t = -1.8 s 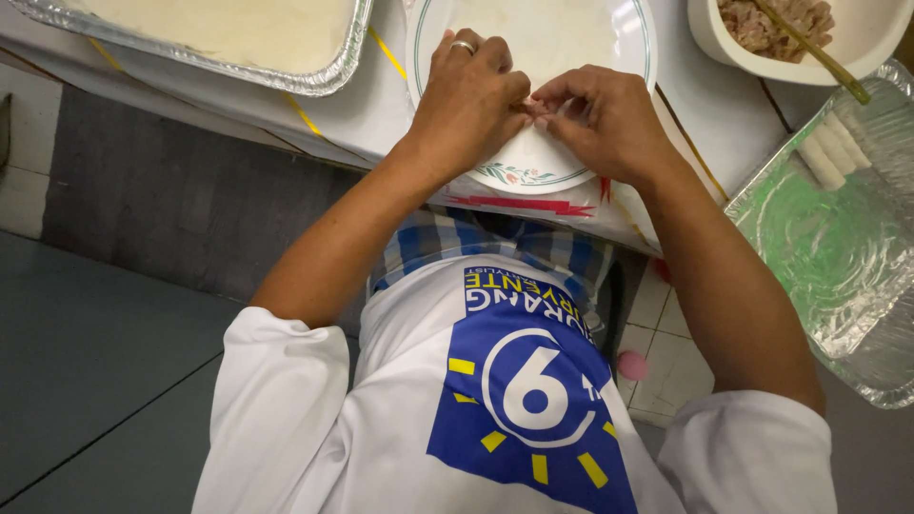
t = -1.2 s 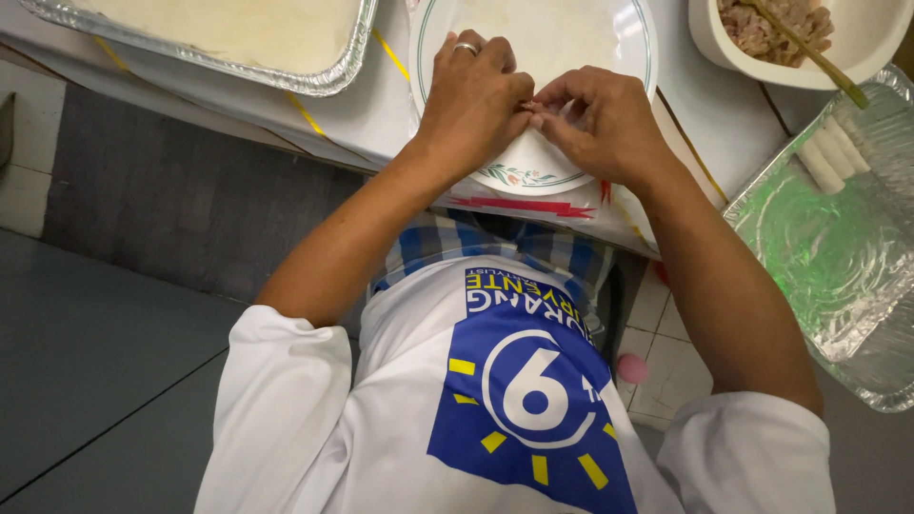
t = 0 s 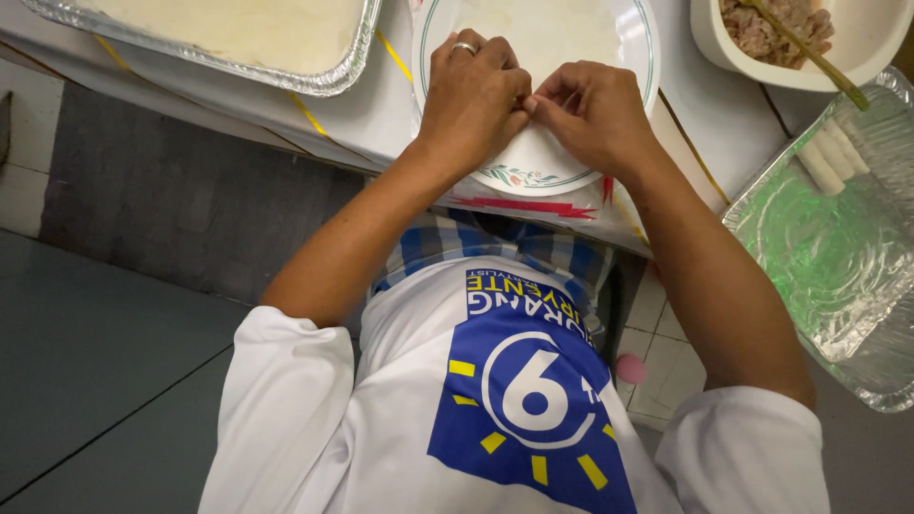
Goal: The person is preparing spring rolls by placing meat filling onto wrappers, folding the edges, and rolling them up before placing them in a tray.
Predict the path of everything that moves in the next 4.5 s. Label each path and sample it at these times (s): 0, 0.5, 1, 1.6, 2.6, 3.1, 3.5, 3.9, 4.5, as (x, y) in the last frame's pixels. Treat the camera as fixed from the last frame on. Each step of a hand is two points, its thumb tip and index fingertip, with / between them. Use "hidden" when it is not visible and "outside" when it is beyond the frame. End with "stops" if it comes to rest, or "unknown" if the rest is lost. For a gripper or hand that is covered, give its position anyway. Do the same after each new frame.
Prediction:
left hand: (532, 101)/(523, 98) (537, 107)/(524, 103) (539, 108)/(524, 103) (539, 104)/(524, 103) (553, 107)/(535, 104) (550, 113)/(535, 100) (556, 112)/(537, 102) (549, 112)/(533, 101) (549, 115)/(534, 102)
right hand: (529, 102)/(535, 104) (546, 92)/(547, 99) (539, 113)/(538, 103) (536, 110)/(540, 107) (545, 107)/(546, 104) (565, 99)/(564, 98) (584, 93)/(581, 87) (763, 17)/(804, 8) (752, 12)/(784, 5)

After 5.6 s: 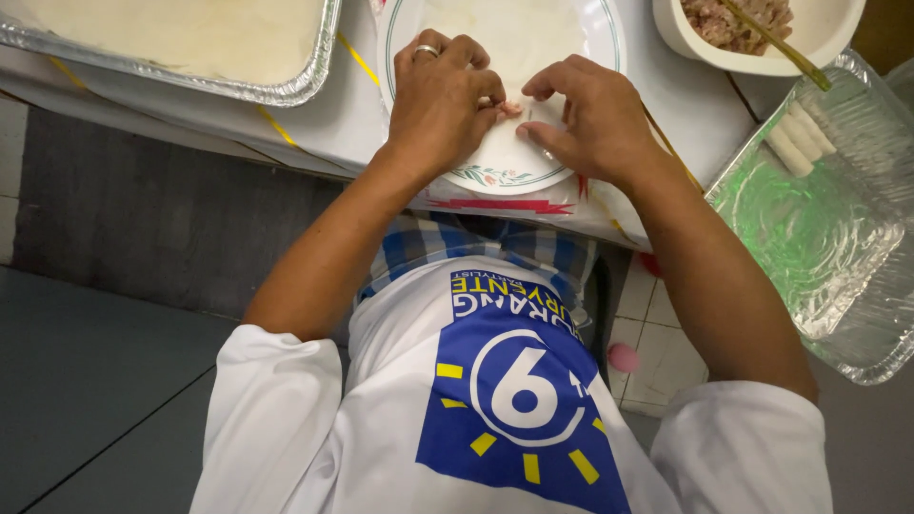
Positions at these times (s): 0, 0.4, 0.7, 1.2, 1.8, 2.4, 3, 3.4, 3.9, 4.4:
right hand: (523, 132)/(528, 96) (540, 140)/(531, 85) (515, 122)/(511, 91) (507, 110)/(503, 100) (513, 117)/(510, 108) (504, 113)/(508, 107) (510, 117)/(512, 104) (508, 117)/(511, 103) (564, 93)/(560, 70) (509, 116)/(513, 108)

